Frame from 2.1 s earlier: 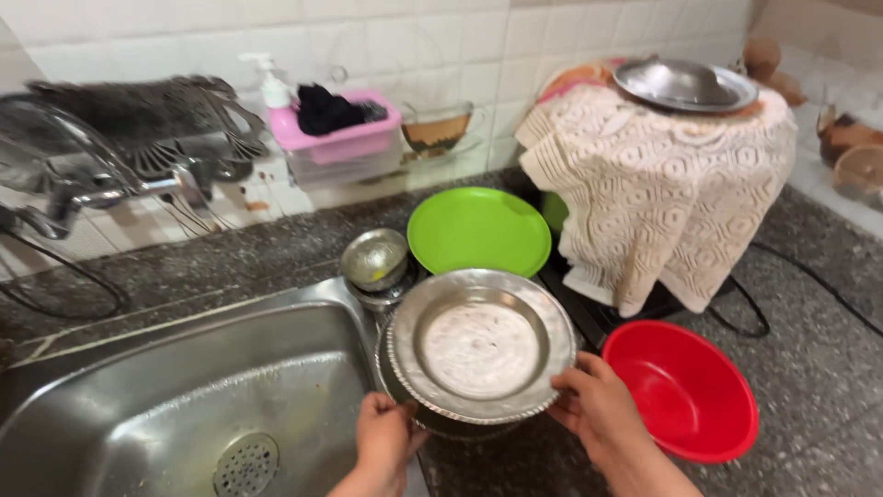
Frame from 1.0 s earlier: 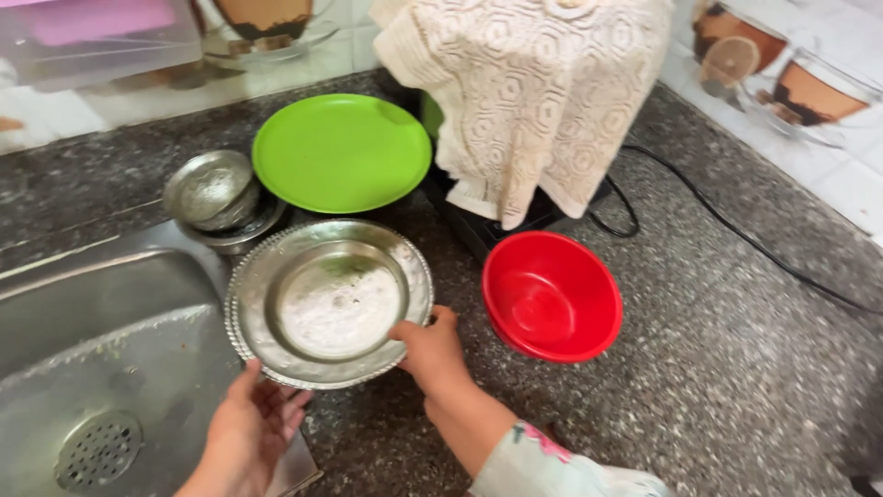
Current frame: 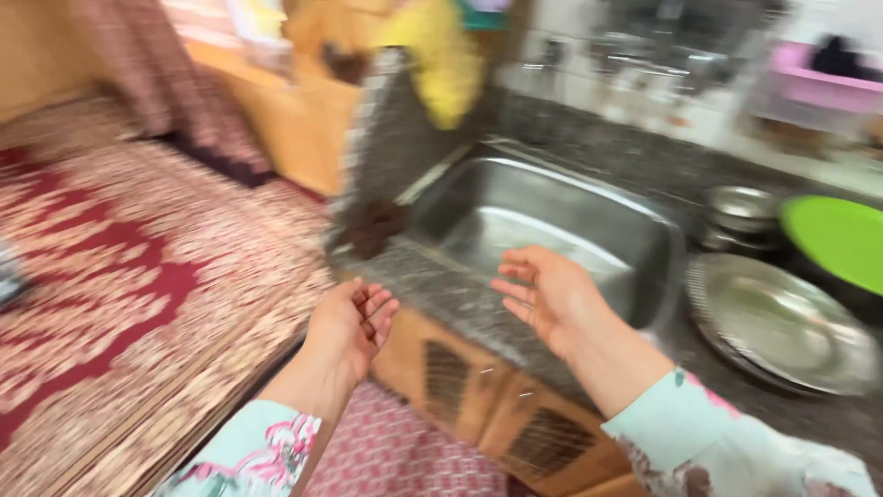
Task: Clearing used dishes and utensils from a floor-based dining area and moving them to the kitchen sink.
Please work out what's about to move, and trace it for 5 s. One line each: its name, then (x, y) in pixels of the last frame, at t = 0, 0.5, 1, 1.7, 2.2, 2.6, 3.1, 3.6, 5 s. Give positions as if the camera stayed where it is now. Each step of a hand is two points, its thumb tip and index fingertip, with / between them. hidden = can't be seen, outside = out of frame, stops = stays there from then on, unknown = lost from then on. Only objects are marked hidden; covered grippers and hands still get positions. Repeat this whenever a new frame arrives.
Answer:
left hand: (356, 282)/(374, 288) outside outside unknown
right hand: (515, 252)/(508, 257) outside outside outside outside outside outside outside outside

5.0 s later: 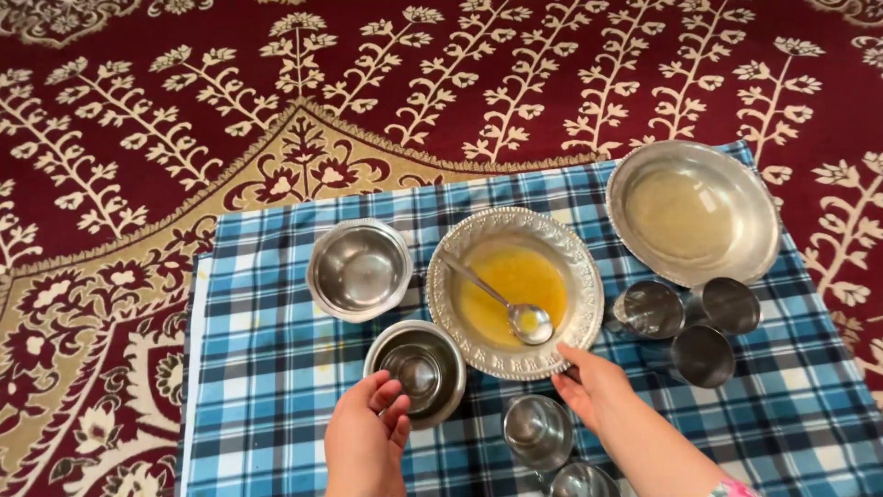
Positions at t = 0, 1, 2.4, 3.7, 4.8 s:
ornate embossed silver dish: (515, 293) (537, 287) (509, 245) hidden hidden
plain shallow steel dish: (693, 214) (693, 214) (733, 206) hidden hidden
steel serving spoon: (502, 301) (526, 299) (518, 252) hidden hidden
left hand: (370, 380)/(384, 374) (456, 274)/(453, 267) (427, 265)/(441, 253) unknown
right hand: (563, 347)/(563, 352) (628, 339)/(619, 332) (774, 261)/(772, 252) unknown

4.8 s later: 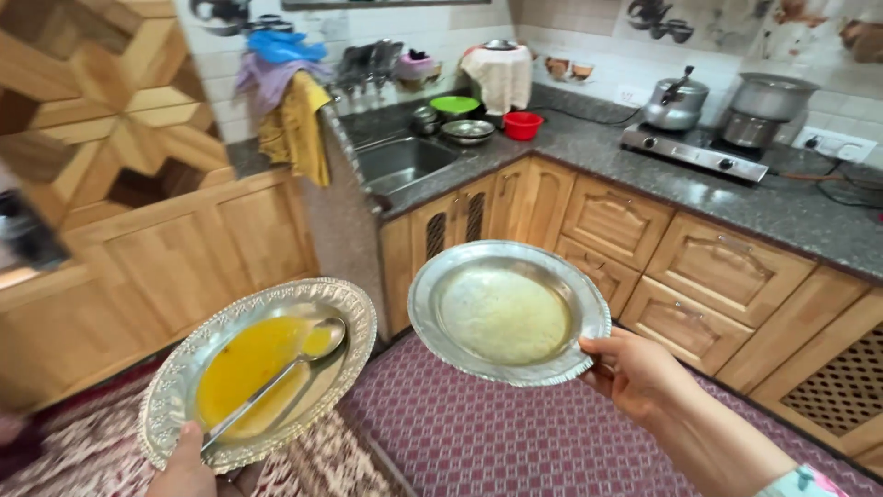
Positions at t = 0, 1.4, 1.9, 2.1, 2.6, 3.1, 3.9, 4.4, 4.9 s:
ornate embossed silver dish: (262, 373) hidden hidden hidden (400, 115) (415, 76) (413, 90) (461, 82) (482, 92)
plain shallow steel dish: (508, 312) (497, 124) (462, 128) (449, 132) (432, 130) (427, 123) (469, 148) (475, 140) (478, 133)
steel serving spoon: (287, 369) hidden hidden hidden (384, 163) (394, 129) (400, 136) (448, 127) (471, 135)
right hand: (588, 342)/(581, 336) (531, 128)/(527, 127) (488, 127)/(485, 128) (471, 128)/(468, 128) (449, 120)/(446, 121) (439, 113)/(443, 111) (481, 145)/(481, 149) (494, 138)/(495, 139) (499, 137)/(501, 141)

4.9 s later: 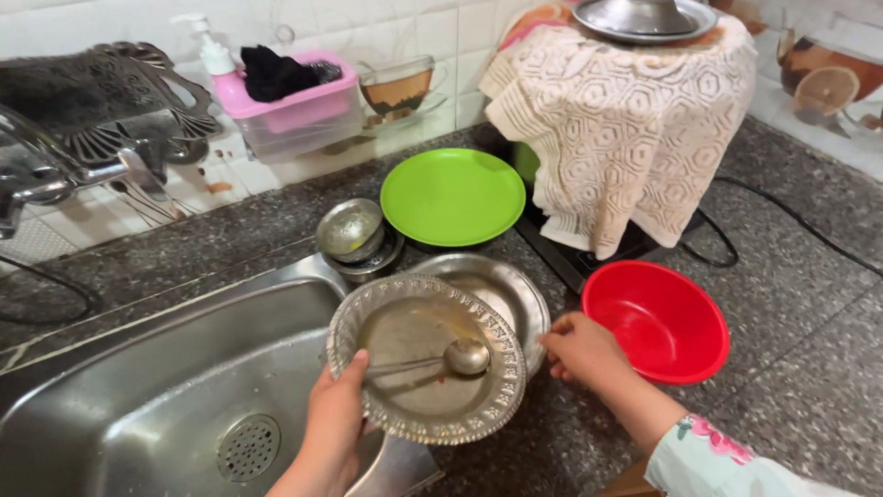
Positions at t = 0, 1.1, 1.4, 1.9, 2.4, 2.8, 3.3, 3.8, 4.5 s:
ornate embossed silver dish: (426, 359) (465, 308) (455, 311) (407, 330) (442, 313) (464, 303) (457, 315) hidden hidden
steel serving spoon: (432, 362) (453, 322) (462, 316) (524, 318) (632, 339) (627, 329) hidden hidden hidden
left hand: (359, 356)/(368, 348) (406, 348)/(389, 322) (425, 348)/(414, 351) (395, 343)/(364, 356) (414, 355)/(424, 349) (403, 342)/(417, 350) (285, 410)/(282, 399) outside unknown
right hand: (541, 342)/(549, 344) (512, 328)/(537, 306) (479, 327)/(490, 330) (521, 362)/(507, 360) (646, 355)/(639, 372) (668, 331)/(684, 332) (450, 313)/(456, 307) outside unknown

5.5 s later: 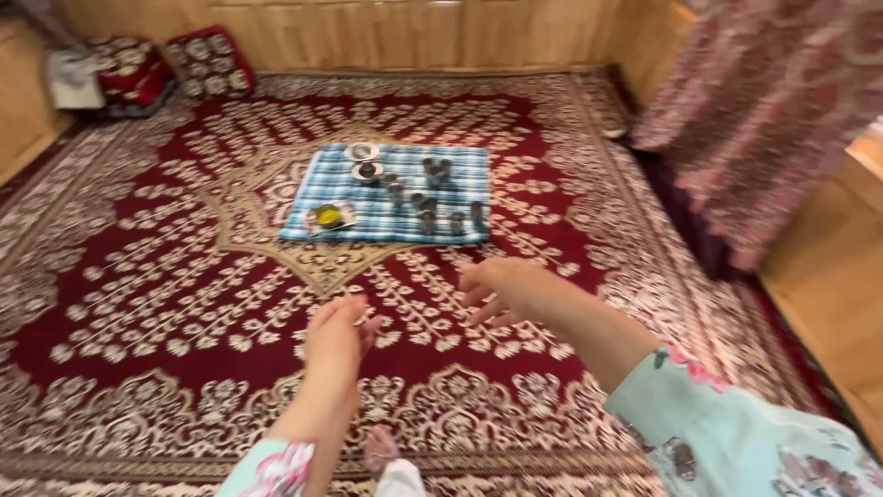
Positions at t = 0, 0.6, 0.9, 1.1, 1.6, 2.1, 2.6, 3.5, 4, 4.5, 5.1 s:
printed square tray: (330, 218) (330, 218) (330, 218) (330, 218) (330, 218) (330, 218) (330, 218) (332, 227) (334, 225) (323, 200) (311, 164)
steel bowl of yellow curry: (328, 215) (328, 215) (328, 215) (328, 215) (328, 215) hidden hidden (332, 233) (337, 225) (325, 201) (313, 159)
empty scalloped steel bowl: (362, 152) (362, 152) (362, 152) (362, 152) (362, 152) (362, 152) (362, 152) (362, 152) (362, 152) (362, 152) (371, 134)
left hand: (359, 301)/(364, 298) (238, 101)/(242, 103) (248, 67)/(252, 73) (272, 44)/(275, 49) (284, 25)/(288, 28) (315, 77)/(320, 82) (351, 141)/(351, 146) (306, 243)/(296, 247) (315, 246)/(310, 247) (308, 214)/(302, 216) (299, 178)/(293, 179)
right hand: (469, 261)/(465, 288) (377, 92)/(390, 106) (380, 80)/(388, 93) (373, 41)/(382, 56) outside/(376, 9) (388, 61)/(390, 70) (404, 143)/(408, 150) (339, 215)/(344, 211) (340, 205)/(347, 205) (389, 151)/(392, 155) (385, 141)/(389, 144)

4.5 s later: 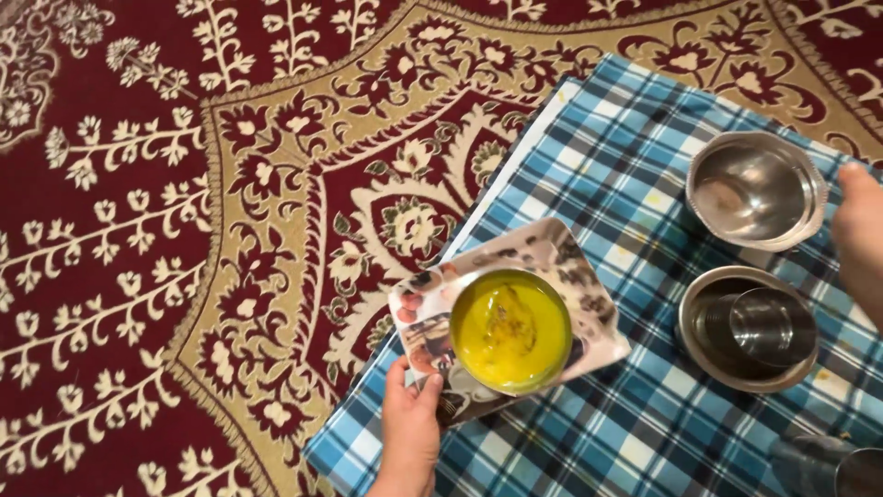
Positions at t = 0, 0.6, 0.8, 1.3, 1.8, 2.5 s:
printed square tray: (508, 322) (524, 247) (611, 182) hidden hidden hidden
steel bowl of yellow curry: (510, 331) (543, 236) (687, 150) hidden hidden hidden
empty scalloped steel bowl: (755, 191) (874, 153) outside hidden hidden hidden
left hand: (437, 376)/(422, 354) (446, 315)/(425, 292) (494, 295)/(449, 254) unknown
right hand: (833, 192)/(818, 201) outside outside unknown

